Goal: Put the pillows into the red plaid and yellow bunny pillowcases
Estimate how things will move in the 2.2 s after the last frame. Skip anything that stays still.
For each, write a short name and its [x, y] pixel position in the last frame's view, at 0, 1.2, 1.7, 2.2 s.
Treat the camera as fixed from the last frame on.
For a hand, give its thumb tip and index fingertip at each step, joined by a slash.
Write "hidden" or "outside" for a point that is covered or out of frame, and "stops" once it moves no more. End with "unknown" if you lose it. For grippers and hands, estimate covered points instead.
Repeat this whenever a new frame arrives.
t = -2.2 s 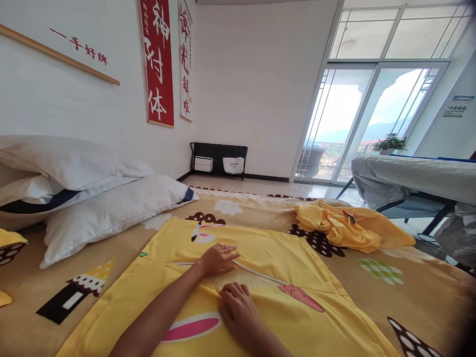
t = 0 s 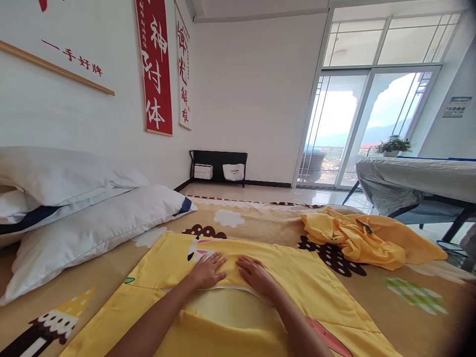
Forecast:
yellow bunny pillowcase: [231, 302] [236, 303] [238, 306] [233, 338]
left hand: [226, 274]/[226, 260] [237, 276]/[239, 262] [158, 298]/[167, 277] [133, 347]/[156, 315]
right hand: [240, 269]/[236, 264] [245, 274]/[241, 262] [335, 346]/[318, 316] outside/[334, 353]

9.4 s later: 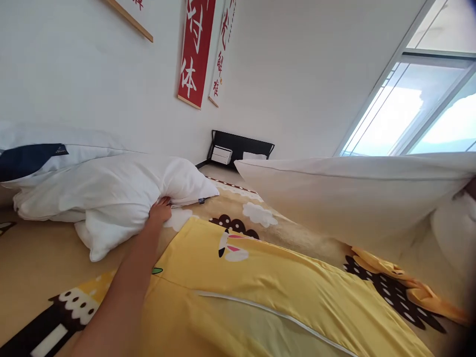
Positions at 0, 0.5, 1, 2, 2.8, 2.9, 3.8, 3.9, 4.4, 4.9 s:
yellow bunny pillowcase: [253, 302] [253, 302] [253, 302] [253, 302] [253, 302] [253, 302] [253, 302] [253, 302] [253, 302] [254, 322]
rumpled white pillow: [123, 193] [115, 199] stops
left hand: [167, 210]/[173, 206] [251, 228]/[246, 186] unknown

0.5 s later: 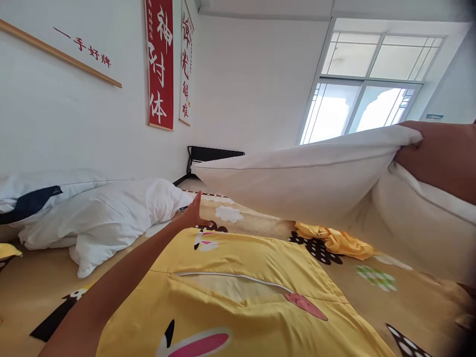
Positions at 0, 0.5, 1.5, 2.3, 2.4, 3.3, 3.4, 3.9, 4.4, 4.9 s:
yellow bunny pillowcase: [238, 293] [238, 293] [238, 293] [238, 293] [238, 293] [238, 293] [238, 293] [238, 293] [238, 304] [163, 292]
white pillow with navy trim: [350, 188] [426, 310] outside outside outside outside outside [460, 335] [413, 293] [339, 301]
left hand: [210, 220]/[204, 193] [272, 222]/[255, 202] [269, 261]/[250, 231] [362, 303]/[282, 224] [334, 276]/[294, 237] [315, 258]/[306, 251] [321, 269]/[312, 270] [259, 292]/[262, 281] [233, 331]/[236, 314] [201, 294]/[204, 299]
right hand: [425, 136]/[418, 166] [459, 210]/[472, 214] [453, 180]/[457, 168] [400, 276]/[349, 253] [356, 255]/[320, 231] [307, 267]/[334, 218] [305, 272]/[320, 225] [353, 241]/[366, 239] [331, 204]/[330, 192] [215, 271]/[219, 266]

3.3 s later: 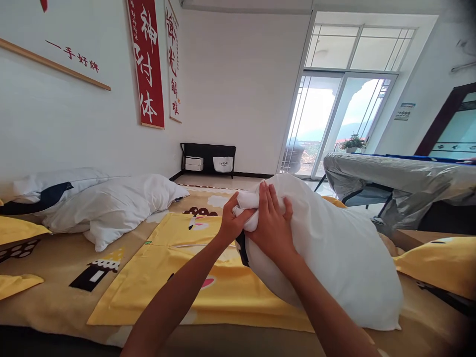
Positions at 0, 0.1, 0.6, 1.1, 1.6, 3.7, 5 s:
yellow bunny pillowcase: [190, 268] [190, 268] [190, 268] [225, 274] [162, 265] [160, 271] [163, 271]
white pillow with navy trim: [324, 253] [321, 252] [319, 237] [318, 229] [290, 249] [258, 245] [263, 247]
left hand: [254, 209]/[252, 208] [258, 216]/[255, 218] [227, 238]/[230, 234] [217, 276]/[220, 268] [194, 257]/[197, 262] [195, 247]/[201, 242] [191, 243]/[196, 244]
right hand: [253, 218]/[263, 184] [253, 221]/[259, 190] [281, 199]/[286, 197] [278, 181]/[279, 173] [204, 241]/[208, 238] [209, 248]/[206, 248] [214, 252]/[214, 248]

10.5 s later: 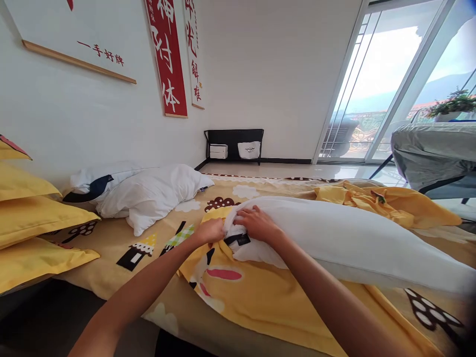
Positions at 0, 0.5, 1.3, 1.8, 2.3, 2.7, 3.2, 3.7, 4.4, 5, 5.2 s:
yellow bunny pillowcase: [231, 283] [224, 288] [232, 270] [233, 282] [231, 273] [203, 258] [215, 277] [211, 278] [208, 269] [207, 238] [212, 244]
white pillow with navy trim: [342, 241] [344, 263] [346, 244] [342, 253] [358, 271] [343, 268] [348, 270] [339, 270] [355, 280] [375, 280] [378, 290]
left hand: [221, 232]/[221, 229] [214, 244]/[216, 231] [221, 242]/[224, 243] [236, 271]/[230, 266] [251, 275]/[248, 271] [248, 295]/[240, 288] [232, 221]/[234, 211] [230, 222]/[232, 220] [253, 215]/[254, 215] [281, 210]/[279, 216] [292, 233]/[287, 235]
right hand: [244, 225]/[235, 225] [241, 275]/[228, 258] [239, 230]/[230, 227] [239, 240]/[230, 236] [256, 261]/[256, 261] [248, 235]/[246, 220] [246, 247]/[243, 229] [263, 223]/[266, 213] [270, 228]/[264, 217] [284, 236]/[278, 240] [306, 233]/[298, 233]

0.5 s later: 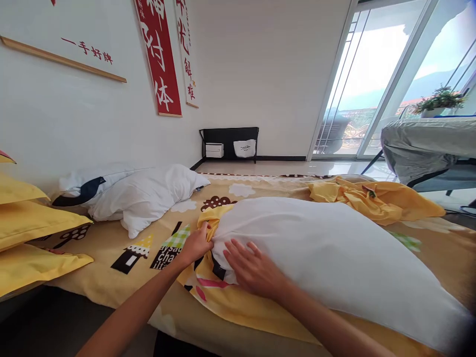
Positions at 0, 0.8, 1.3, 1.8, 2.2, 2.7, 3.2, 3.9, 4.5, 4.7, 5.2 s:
yellow bunny pillowcase: [219, 288] [228, 270] [229, 281] [226, 273] [198, 259] [211, 277] [206, 278] [203, 269] [201, 239] [205, 245] [206, 253]
white pillow with navy trim: [335, 258] [337, 239] [333, 248] [347, 265] [335, 263] [339, 265] [330, 265] [344, 275] [362, 273] [366, 283] [368, 281]
left hand: [209, 244]/[211, 231] [216, 242]/[220, 243] [231, 270]/[226, 266] [246, 274]/[243, 270] [243, 294]/[235, 288] [227, 221]/[229, 211] [225, 222]/[227, 220] [247, 214]/[248, 214] [273, 209]/[272, 214] [284, 231]/[279, 233] [213, 240]/[214, 234]
right hand: [236, 274]/[223, 258] [234, 229]/[225, 227] [234, 240]/[226, 236] [250, 260]/[250, 260] [243, 234]/[241, 219] [241, 246]/[238, 228] [257, 221]/[260, 212] [263, 226]/[258, 216] [276, 234]/[271, 238] [298, 230]/[290, 230] [302, 214]/[294, 215]

